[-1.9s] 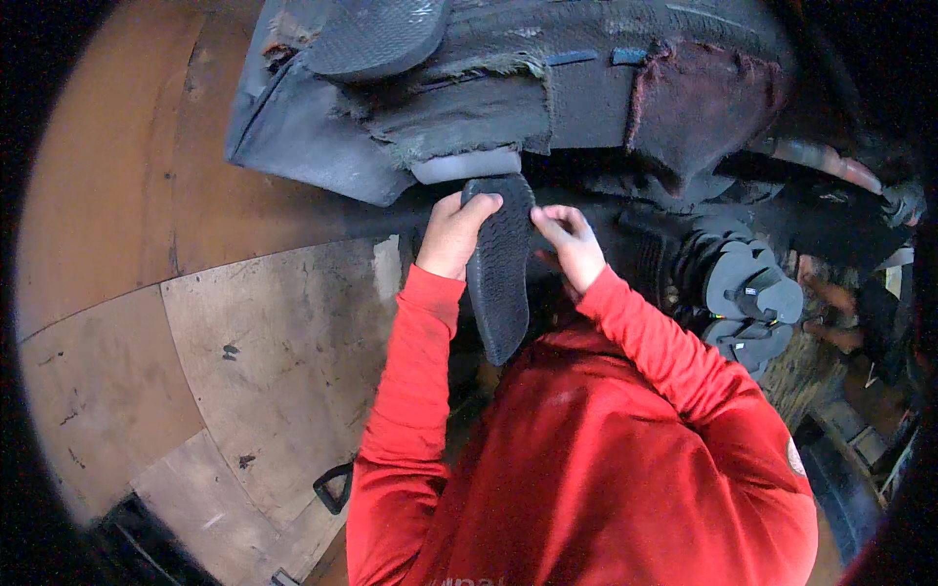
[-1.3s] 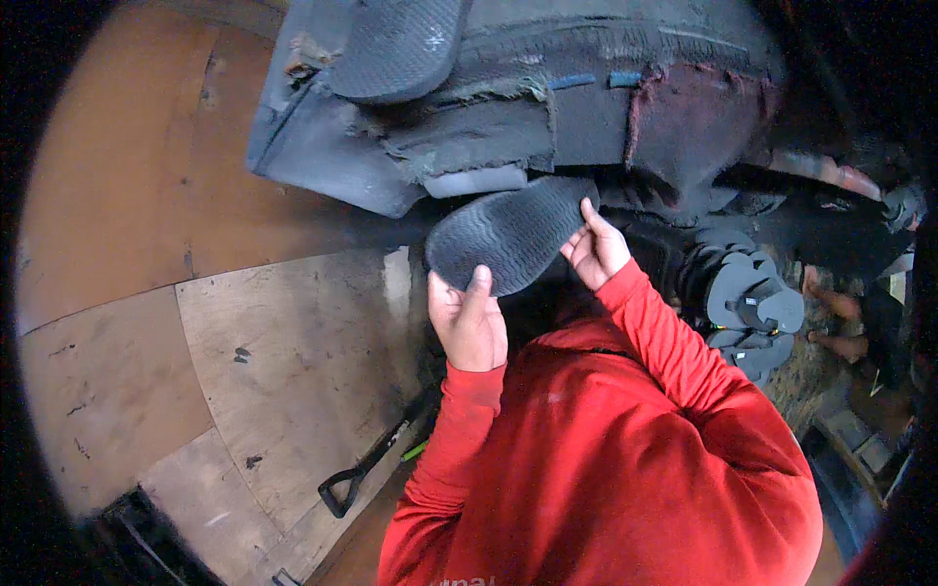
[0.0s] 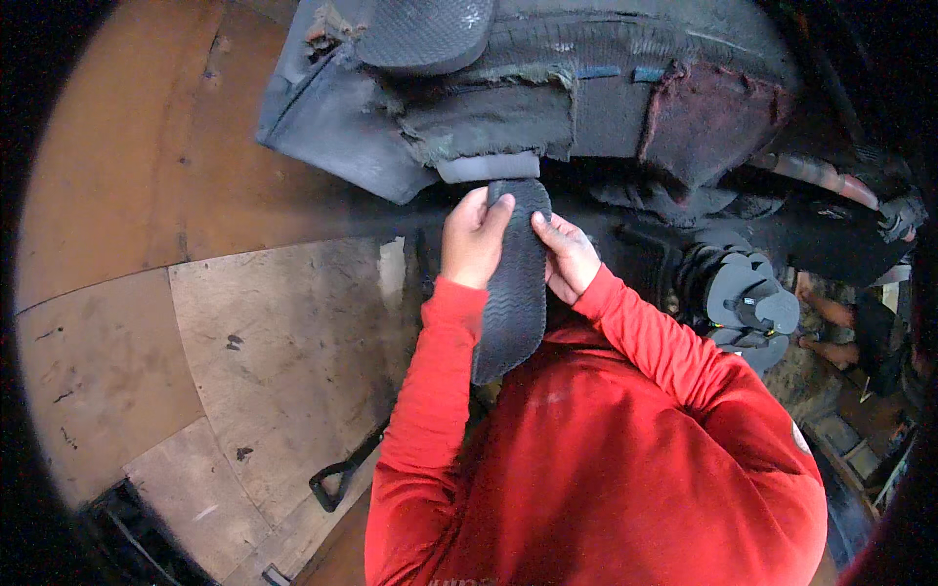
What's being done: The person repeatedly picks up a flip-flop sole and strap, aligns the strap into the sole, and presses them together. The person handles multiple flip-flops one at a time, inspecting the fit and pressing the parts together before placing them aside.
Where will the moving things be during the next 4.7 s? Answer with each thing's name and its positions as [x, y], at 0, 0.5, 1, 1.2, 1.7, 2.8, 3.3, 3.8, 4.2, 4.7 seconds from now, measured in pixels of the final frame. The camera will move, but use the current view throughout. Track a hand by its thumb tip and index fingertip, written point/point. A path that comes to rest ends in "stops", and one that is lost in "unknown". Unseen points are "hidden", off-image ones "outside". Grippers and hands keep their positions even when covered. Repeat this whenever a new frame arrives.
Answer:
black flip-flop with red-striped strap: [513, 281] [555, 229] [518, 278] [540, 300] [542, 260] [514, 221] [439, 278] [500, 291] [497, 309] [472, 287]
left hand: [509, 202]/[513, 191] [511, 211]/[509, 201] [393, 303]/[421, 269] [443, 259]/[479, 250] [488, 233]/[486, 216] [456, 237]/[444, 215] [371, 362]/[349, 336] [466, 395]/[437, 348] [452, 248]/[524, 233] [484, 239]/[468, 199]
right hand: [535, 222]/[519, 217] [543, 267]/[547, 212] [582, 261]/[538, 285] [580, 327]/[559, 293] [540, 307]/[543, 231] [533, 256]/[488, 204] [473, 312]/[400, 299] [510, 374]/[484, 372] [526, 375]/[483, 369] [482, 289]/[488, 199]

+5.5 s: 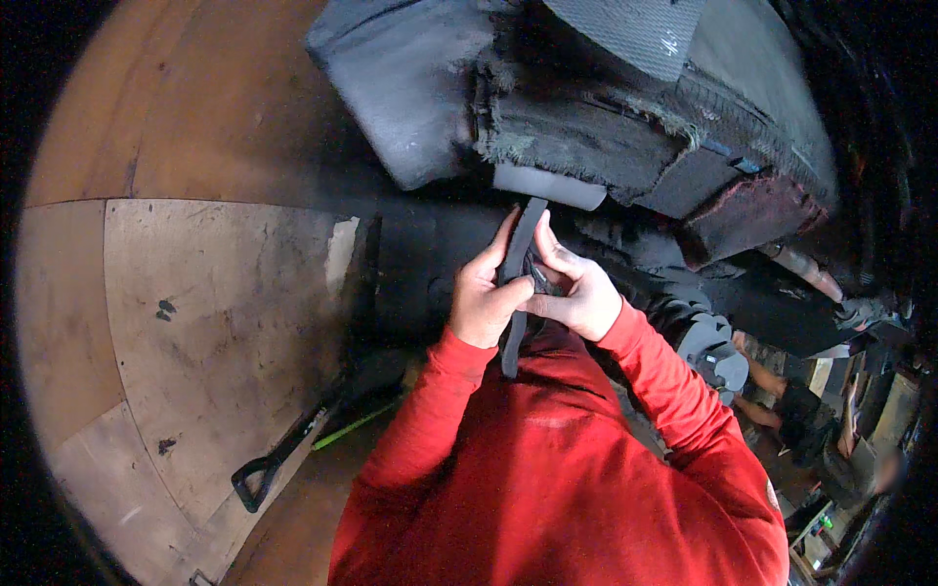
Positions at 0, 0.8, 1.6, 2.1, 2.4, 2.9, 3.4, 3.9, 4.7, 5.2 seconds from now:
black flip-flop with red-striped strap: [517, 286] [521, 284] [688, 185] [690, 187] [701, 188] [702, 188] [735, 241] [729, 387] [720, 375] [714, 376]
black flip-flop with red-striped strap: [630, 22] [630, 22] outside [557, 129] [571, 146] [563, 146] [613, 119] [692, 365] [690, 359] [687, 354]
left hand: [525, 286]/[518, 214] [532, 258]/[533, 214] [562, 16]/outside [555, 309]/[489, 205] [560, 317]/[499, 218] [557, 316]/[496, 252] [668, 209]/[654, 189] [712, 401]/[709, 388] [668, 338]/[674, 324] unknown
right hand: [524, 307]/[533, 216] [532, 288]/[524, 235] [651, 303]/[644, 264] [648, 311]/[645, 258] [660, 312]/[655, 261] [639, 327]/[659, 262] [628, 304]/[664, 253] [724, 406]/[739, 395] [701, 381]/[724, 385] [647, 373]/[680, 365]

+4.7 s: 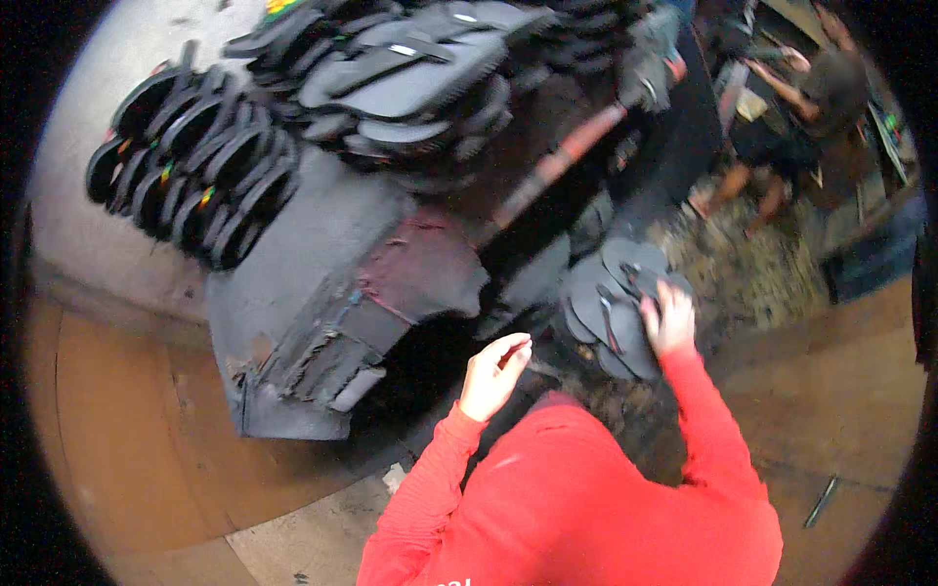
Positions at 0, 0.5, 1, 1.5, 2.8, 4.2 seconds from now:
black flip-flop with wide black strap: [403, 73] [403, 73] [272, 200] [429, 457] [403, 421] [450, 469]
left hand: [525, 353]/[526, 339] [516, 117]/[460, 65] [232, 277]/[209, 258] [418, 458]/[403, 454] [393, 408]/[386, 406] [422, 473]/[416, 464]
right hand: [642, 306]/[659, 281] [615, 351]/[616, 321] [608, 350]/[625, 305] [460, 482]/[412, 433] [433, 449]/[405, 425] [700, 165]/[702, 145]

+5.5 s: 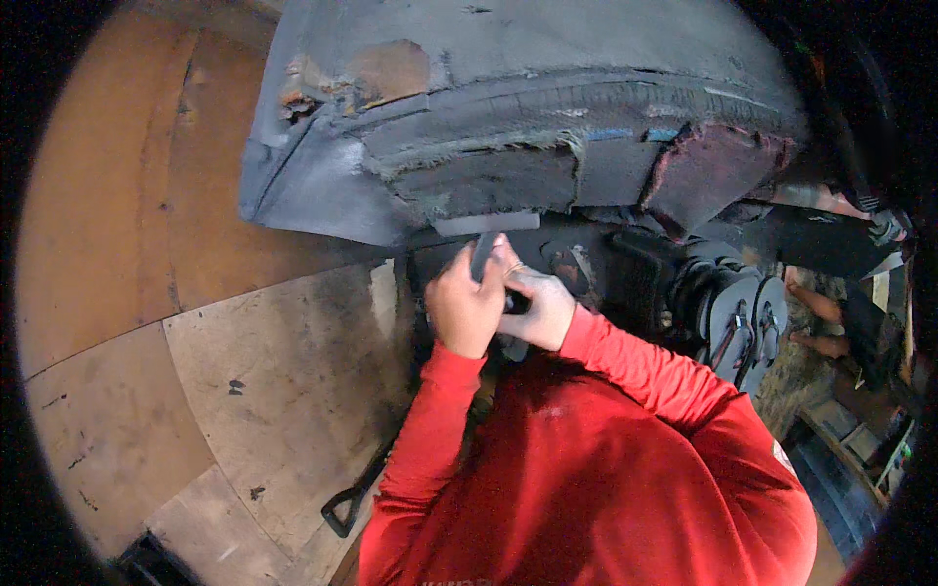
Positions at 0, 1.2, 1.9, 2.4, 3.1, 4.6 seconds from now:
black flip-flop with wide black strap: [495, 286] [511, 267] [483, 298] [480, 286] [532, 322] [510, 268]
left hand: [500, 245]/[486, 237] [508, 251]/[498, 237] [484, 344]/[455, 314] [490, 314]/[464, 272] [438, 314]/[447, 283] [507, 241]/[499, 232]
right hand: [492, 320]/[490, 248] [514, 308]/[497, 257] [516, 238]/[500, 220] [508, 241]/[492, 240] [651, 294]/[653, 269] [502, 306]/[498, 237]

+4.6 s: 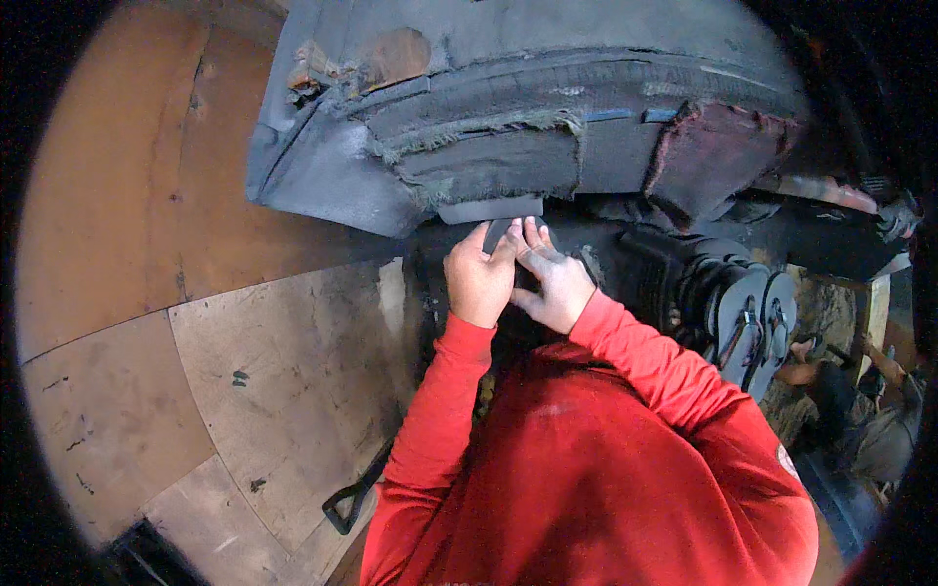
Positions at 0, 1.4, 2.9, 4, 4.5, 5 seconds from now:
black flip-flop with wide black strap: [516, 261] [511, 257] [515, 261] [504, 313] [490, 318] [516, 280]
left hand: [512, 232]/[505, 224] [513, 278]/[493, 236] [501, 245]/[490, 232] [502, 404]/[473, 372] [509, 281]/[488, 241] [531, 288]/[499, 242]
right hand: [508, 300]/[504, 230] [528, 228]/[510, 238] [538, 240]/[517, 258] [523, 327]/[520, 225] [508, 337]/[490, 246] [525, 294]/[508, 248]

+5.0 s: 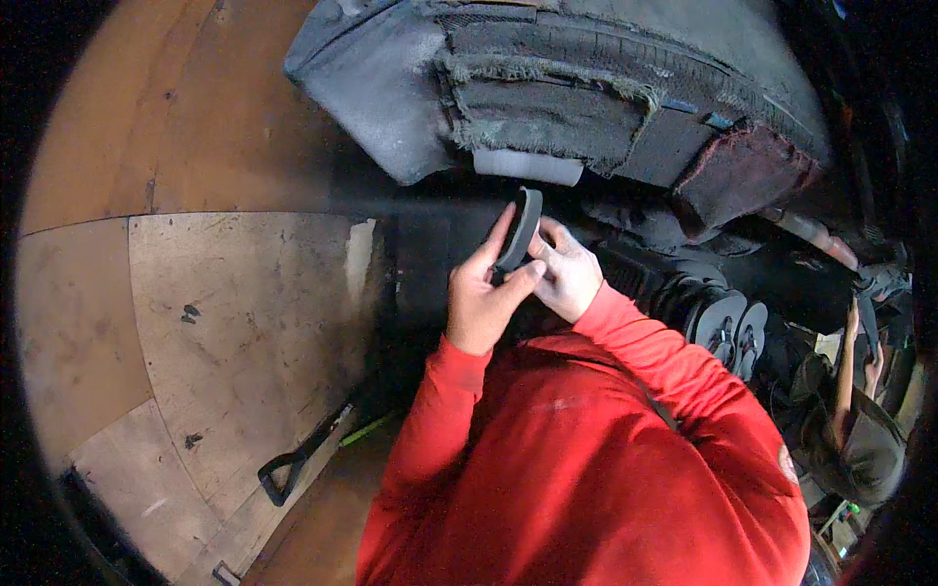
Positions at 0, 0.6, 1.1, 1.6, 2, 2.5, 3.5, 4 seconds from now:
black flip-flop with wide black strap: [517, 252] [508, 238] [496, 313] [531, 256] [523, 235] [508, 235] [516, 246] [511, 220]
left hand: [536, 261]/[510, 210] [513, 225]/[507, 198] [514, 240]/[512, 217] [531, 258]/[527, 207] [527, 229]/[504, 196] [521, 213]/[503, 202] [487, 279]/[472, 247] [531, 219]/[522, 202]
right hand: [519, 270]/[515, 219] [496, 303]/[494, 236] [507, 296]/[484, 252] [533, 289]/[544, 197] [516, 237]/[515, 213] [498, 308]/[492, 253] [559, 217]/[540, 212] [533, 202]/[520, 202]

